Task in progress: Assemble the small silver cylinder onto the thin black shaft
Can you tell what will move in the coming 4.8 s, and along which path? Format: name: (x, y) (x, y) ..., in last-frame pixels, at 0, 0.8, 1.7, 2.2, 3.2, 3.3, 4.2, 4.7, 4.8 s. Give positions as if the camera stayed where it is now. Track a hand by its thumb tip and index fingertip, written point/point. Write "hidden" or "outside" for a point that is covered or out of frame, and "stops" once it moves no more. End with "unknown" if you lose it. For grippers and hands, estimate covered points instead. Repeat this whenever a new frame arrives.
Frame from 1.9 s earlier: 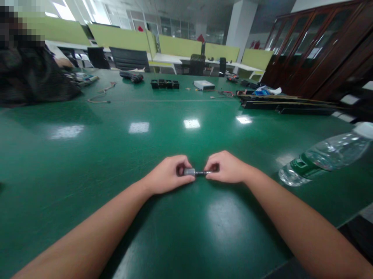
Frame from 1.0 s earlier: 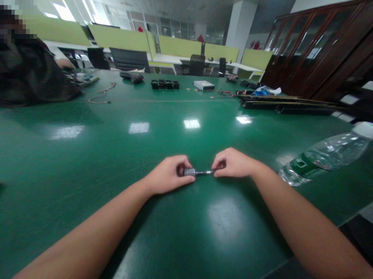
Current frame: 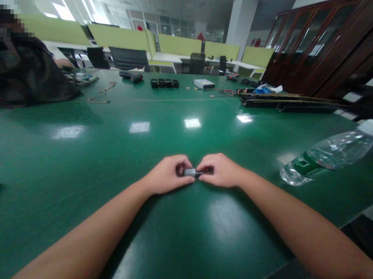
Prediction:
small dark metal ring: (198, 174) (201, 173) (207, 173) (209, 173) (213, 172) (210, 172) (197, 174) stops
right hand: (202, 178)/(197, 175) (204, 177)/(200, 175) (209, 178)/(207, 175) (211, 178)/(209, 174) (215, 178)/(213, 173) (210, 178)/(209, 174) (201, 177)/(197, 173) stops

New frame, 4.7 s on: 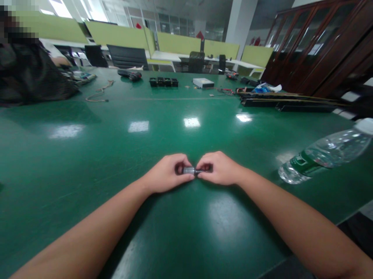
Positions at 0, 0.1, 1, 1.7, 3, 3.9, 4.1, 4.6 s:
small dark metal ring: (196, 173) (196, 173) (204, 172) (213, 170) (196, 173) (198, 173) (199, 173) (203, 172)
right hand: (201, 175)/(197, 173) (201, 176)/(198, 173) (207, 175)/(205, 173) (214, 173)/(213, 171) (200, 175)/(196, 173) (202, 176)/(199, 174) (203, 176)/(201, 174) (207, 176)/(205, 174)

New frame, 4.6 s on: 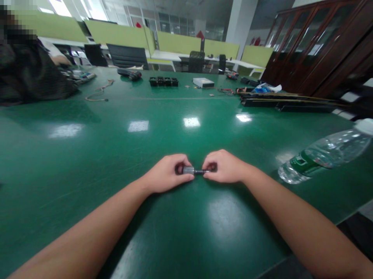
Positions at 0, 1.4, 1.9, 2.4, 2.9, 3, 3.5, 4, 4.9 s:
small dark metal ring: (203, 172) (197, 173) (196, 173) (195, 174) (197, 174) (197, 174) (203, 174) (208, 174) (196, 171)
right hand: (207, 176)/(205, 174) (200, 177)/(199, 172) (201, 175)/(195, 172) (199, 178)/(197, 176) (201, 178)/(199, 176) (201, 178)/(200, 176) (206, 178)/(205, 176) (212, 177)/(211, 176) (198, 178)/(196, 172)

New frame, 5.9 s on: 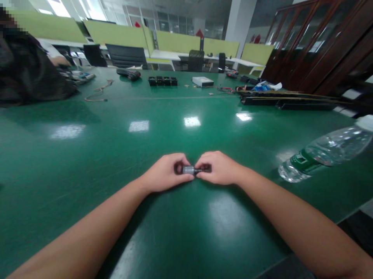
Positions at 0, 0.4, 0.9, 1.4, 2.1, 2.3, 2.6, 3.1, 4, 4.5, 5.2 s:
small dark metal ring: (195, 172) (195, 171) (195, 171) (196, 172) (212, 172) (205, 172) (195, 172) (195, 173) (196, 174) (203, 174) (197, 173)
right hand: (200, 176)/(196, 172) (198, 176)/(196, 173) (197, 175)/(197, 173) (200, 176)/(199, 174) (215, 177)/(213, 172) (205, 179)/(205, 173) (195, 178)/(195, 173) (199, 178)/(197, 174) (201, 177)/(199, 175) (207, 178)/(205, 176) (202, 178)/(200, 174)

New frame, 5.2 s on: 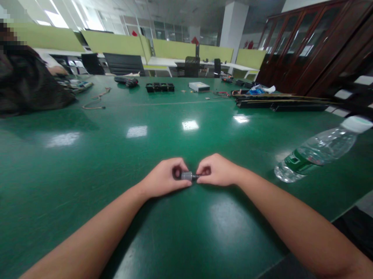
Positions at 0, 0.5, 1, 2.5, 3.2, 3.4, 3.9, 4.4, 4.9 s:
small dark metal ring: (196, 177) (193, 177) (194, 177) (195, 178) (201, 177) (203, 177) (211, 173) (204, 175) (193, 176)
right hand: (200, 182)/(199, 178) (196, 180)/(195, 178) (198, 181)/(196, 179) (199, 181)/(198, 179) (205, 180)/(204, 179) (207, 180)/(204, 180) (215, 177)/(212, 176) (206, 180)/(204, 177) (195, 180)/(195, 176)

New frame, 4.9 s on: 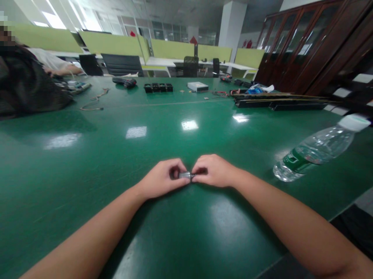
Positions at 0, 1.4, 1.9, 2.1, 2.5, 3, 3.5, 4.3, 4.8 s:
small dark metal ring: (192, 177) (198, 176) (205, 176) (210, 173) (204, 176) (193, 177) (193, 177) (195, 178) (205, 178)
right hand: (194, 180)/(193, 177) (201, 179)/(200, 178) (209, 178)/(206, 177) (214, 176)/(211, 175) (206, 180)/(204, 177) (196, 181)/(196, 178) (196, 181)/(194, 179) (199, 182)/(199, 180) (209, 180)/(207, 179)

